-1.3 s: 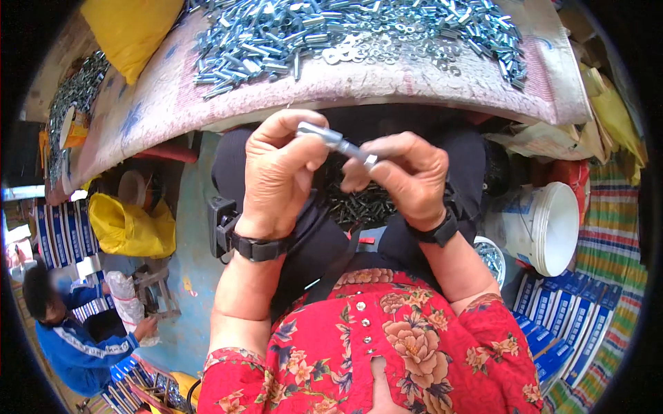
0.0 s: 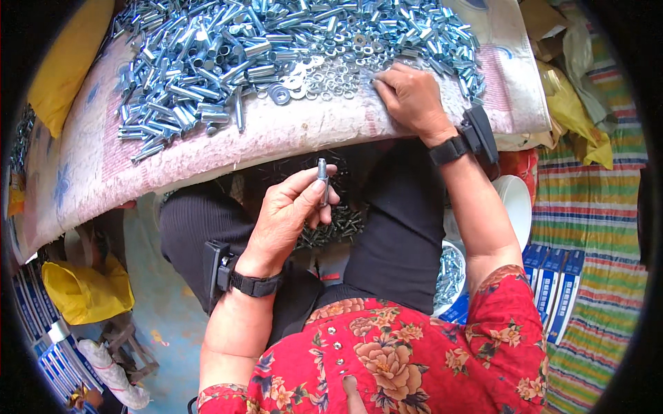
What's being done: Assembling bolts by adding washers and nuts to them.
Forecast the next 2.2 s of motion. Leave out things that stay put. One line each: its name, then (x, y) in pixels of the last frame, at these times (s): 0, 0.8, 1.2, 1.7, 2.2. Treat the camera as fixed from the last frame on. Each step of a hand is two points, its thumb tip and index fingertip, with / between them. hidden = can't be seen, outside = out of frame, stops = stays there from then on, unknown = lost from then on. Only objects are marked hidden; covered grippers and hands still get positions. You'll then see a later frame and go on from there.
silver bolt with sleeve: (323, 180) (333, 180) (333, 189) (330, 170) (338, 169)
left hand: (321, 182)/(333, 170) (332, 195)/(333, 179) (338, 201)/(337, 186) (330, 188)/(333, 170) (335, 183)/(339, 168)
right hand: (377, 82)/(380, 79) (342, 175)/(326, 170) (344, 188)/(337, 170) (387, 77)/(393, 68) (357, 167)/(349, 152)

